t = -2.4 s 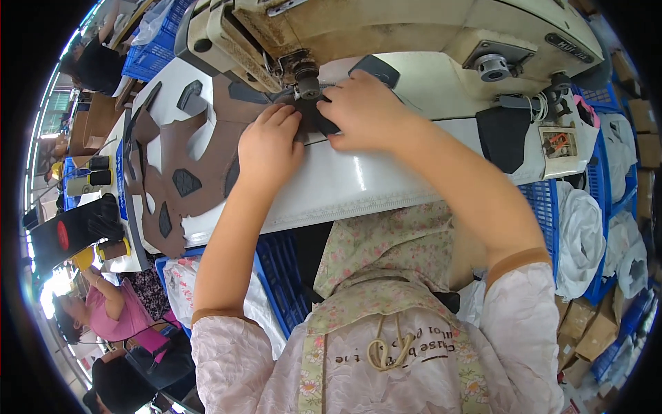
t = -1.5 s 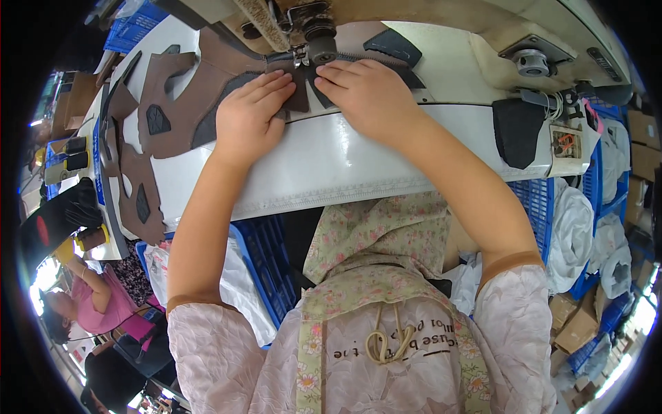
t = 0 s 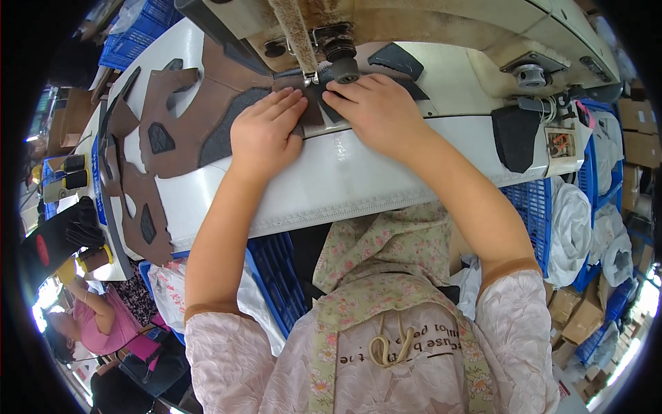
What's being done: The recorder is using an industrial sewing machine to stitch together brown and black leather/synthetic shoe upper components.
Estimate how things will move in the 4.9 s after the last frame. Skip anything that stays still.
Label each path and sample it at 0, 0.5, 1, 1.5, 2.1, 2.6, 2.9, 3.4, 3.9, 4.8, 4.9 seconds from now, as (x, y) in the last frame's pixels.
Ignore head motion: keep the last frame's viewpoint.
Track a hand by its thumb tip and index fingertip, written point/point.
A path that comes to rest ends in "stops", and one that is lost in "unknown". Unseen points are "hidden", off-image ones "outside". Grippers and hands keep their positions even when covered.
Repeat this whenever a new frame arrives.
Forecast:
brown shoe upper with large black panels: (238, 81) (236, 79) (234, 78) (233, 72) (229, 70) (223, 69) stops
left hand: (283, 128)/(302, 99) (280, 124)/(302, 95) (280, 125)/(298, 102) (282, 122)/(298, 100) (273, 116)/(294, 94) (273, 108)/(291, 88) (275, 108)/(290, 90) (269, 110)/(294, 89) stops
right hand: (348, 112)/(333, 96) (352, 109)/(333, 91) (354, 120)/(338, 109) (357, 115)/(342, 105) (351, 114)/(341, 104) (349, 107)/(339, 98) (341, 106)/(339, 100) (342, 106)/(346, 103) (341, 105)/(344, 102) stops

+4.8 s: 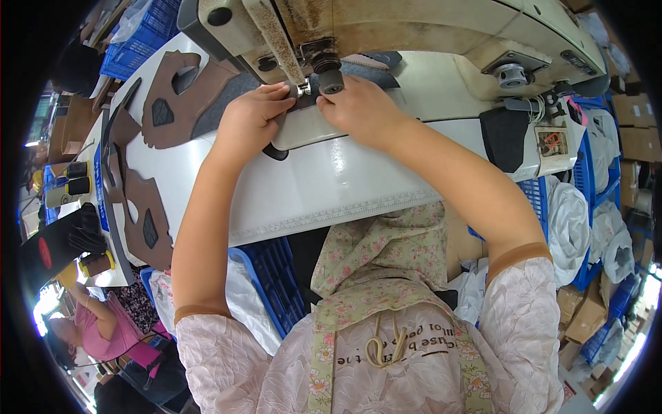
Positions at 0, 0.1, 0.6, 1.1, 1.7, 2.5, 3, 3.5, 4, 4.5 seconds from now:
brown shoe upper with large black panels: (219, 81) (219, 82) (218, 77) (217, 73) (213, 74) (210, 80) (207, 81) (205, 83) (213, 87) (201, 88)
orange-handled thread snips: (552, 143) (552, 143) (552, 143) (552, 143) (552, 143) (552, 143) (552, 143) (552, 143) (552, 143) (535, 138)
left hand: (263, 121)/(291, 98) (263, 120)/(290, 97) (264, 117)/(291, 93) (267, 106)/(292, 86) (272, 102)/(288, 86) (270, 106)/(283, 95) (271, 105)/(281, 97) (270, 106)/(284, 94) (260, 106)/(275, 87) (253, 100)/(269, 79)
right hand: (334, 112)/(335, 109) (334, 112)/(334, 108) (332, 108)/(333, 105) (322, 98)/(324, 92) (315, 96)/(320, 88) (317, 99)/(320, 94) (320, 98)/(322, 95) (321, 97)/(325, 98) (391, 144)/(380, 126) (541, 143)/(537, 131)

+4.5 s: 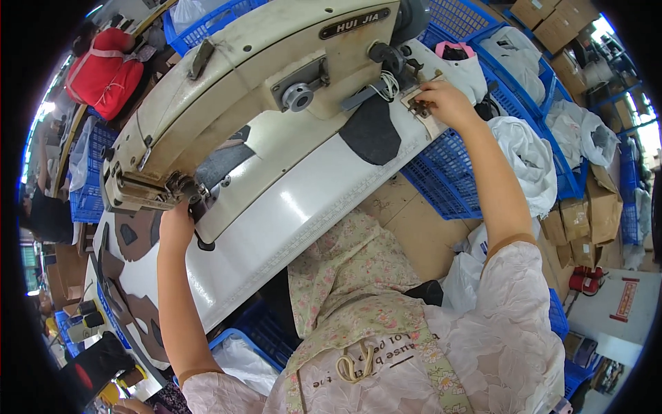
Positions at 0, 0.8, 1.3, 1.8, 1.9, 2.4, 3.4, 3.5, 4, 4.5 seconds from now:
brown shoe upper with large black panels: (148, 219) (149, 194) (150, 184) (146, 188) (145, 190) (145, 187) (122, 187) (99, 152) hidden (103, 370)
orange-handled thread snips: (421, 106) (175, 245) (215, 235) (209, 241) (202, 230) (195, 213) (238, 273) (246, 276) (217, 327) hidden
left hand: (186, 213)/(190, 192) (214, 202)/(212, 177) (199, 198)/(197, 191) (172, 208)/(166, 179) (171, 209)/(164, 181) (168, 209)/(161, 181) (143, 161)/(138, 154) (97, 157)/(95, 156) unknown
right hand: (430, 105)/(419, 98) (164, 243)/(164, 184) (206, 239)/(186, 224) (192, 234)/(196, 232) (191, 214)/(191, 219) (188, 196)/(184, 205) (220, 265)/(215, 265) (229, 272)/(222, 268) (227, 341)/(186, 312) unknown

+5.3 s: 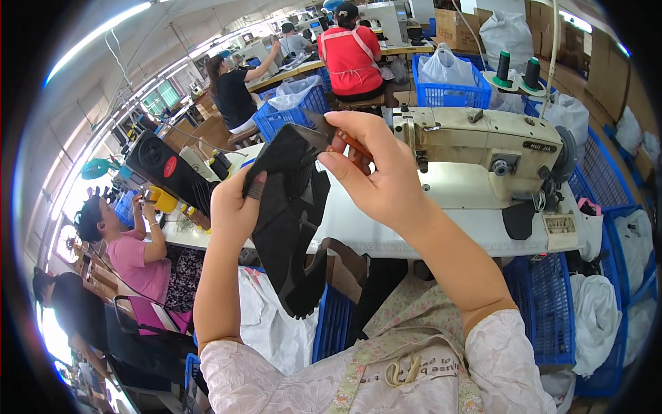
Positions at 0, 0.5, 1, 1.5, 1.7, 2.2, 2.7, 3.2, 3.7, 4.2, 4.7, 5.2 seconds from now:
brown shoe upper with large black panels: (288, 178) (292, 187) (295, 185) (298, 187) (293, 200) (280, 186) (287, 188) (279, 200) (284, 214) (293, 229) (297, 225) (152, 363)
orange-handled thread snips: (346, 140) (349, 149) (355, 158) (347, 159) (370, 170) (386, 168) (358, 143) (346, 226) (332, 295) (317, 304) (316, 306) (323, 310)
left hand: (265, 175)/(262, 167) (265, 176)/(263, 166) (263, 178)/(258, 176) (269, 183)/(262, 180) (268, 188)/(264, 178) (267, 161)/(258, 154) (273, 173)/(263, 170) (270, 155)/(268, 150) (268, 146)/(267, 143) (282, 151)/(282, 150) (287, 147)/(288, 148) (89, 312)/(85, 301)
right hand: (322, 162)/(329, 123) (331, 163)/(335, 133) (348, 167)/(355, 142) (343, 170)/(344, 152) (357, 183)/(362, 153) (379, 178)/(386, 146) (356, 152)/(355, 132) (351, 231)/(346, 215) (333, 310)/(323, 289) (336, 306)/(321, 291) (344, 306)/(330, 296) (346, 316)/(324, 295)

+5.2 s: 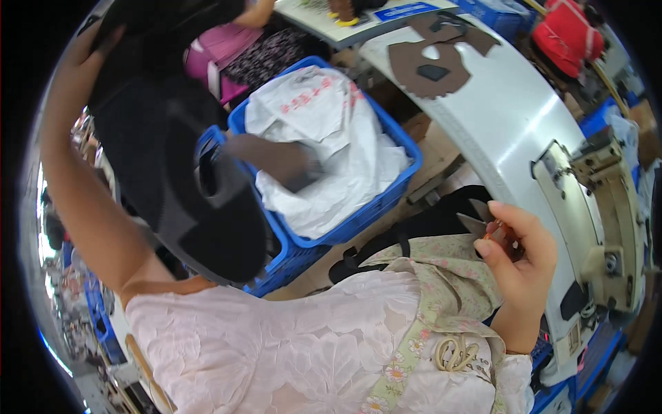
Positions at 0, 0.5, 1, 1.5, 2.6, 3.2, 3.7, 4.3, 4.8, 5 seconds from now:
brown shoe upper with large black panels: (155, 124) (228, 215) hidden hidden hidden hidden hidden hidden hidden hidden
orange-handled thread snips: (492, 231) (466, 230) (491, 221) (575, 320) (574, 337) stops
brown shoe upper with small black patches: (437, 50) (437, 50) (483, 43) (491, 80) (546, 160) (558, 172) (562, 175) (564, 176) (572, 189) (571, 182)
black fabric patch: (573, 301) (573, 301) (573, 301) (573, 301) (562, 294) (566, 291) (565, 289) (568, 293) (503, 210) (489, 203)
left hand: (109, 33)/(115, 20) (197, 159)/(195, 158) (429, 69)/(418, 46) (433, 87)/(422, 58) (463, 135)/(463, 119) (469, 146)/(469, 129) (471, 150)/(472, 134) (473, 152)/(473, 137) (495, 207)/(494, 194) (494, 214)/(497, 204)
right hand: (479, 246)/(490, 207) (460, 242)/(462, 211) (480, 231)/(491, 203) (570, 321)/(574, 311) (557, 300)/(554, 317) (568, 301)/(557, 310) (565, 301)/(557, 317) (574, 312)/(570, 310) (515, 233)/(516, 237) (532, 227)/(530, 234)

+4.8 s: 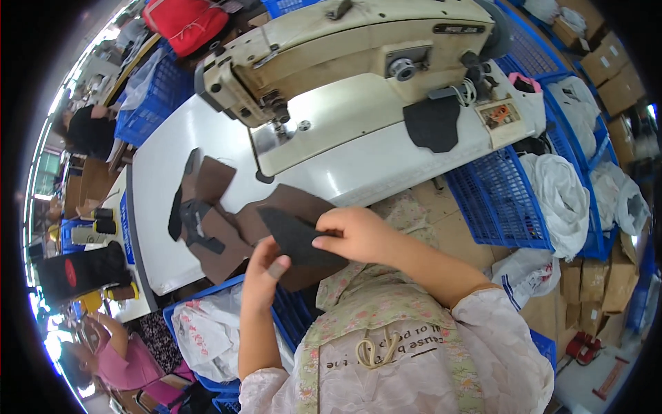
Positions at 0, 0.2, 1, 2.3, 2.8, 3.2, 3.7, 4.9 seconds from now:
brown shoe upper with small black patches: (240, 230) (238, 232) (273, 218) (284, 212) (285, 203) stops
black fabric patch: (297, 237) (289, 248) (260, 191) (274, 165) (270, 156) (270, 154) stops
left hand: (287, 258)/(282, 236) (296, 255)/(291, 240) (253, 195)/(256, 170) (266, 186)/(275, 163) (262, 177)/(269, 155) unknown
right hand: (316, 245)/(324, 237) (312, 222)/(323, 222) (302, 190)/(311, 153) (310, 184)/(314, 146) (305, 172)/(307, 137) (301, 170)/(306, 136) stops

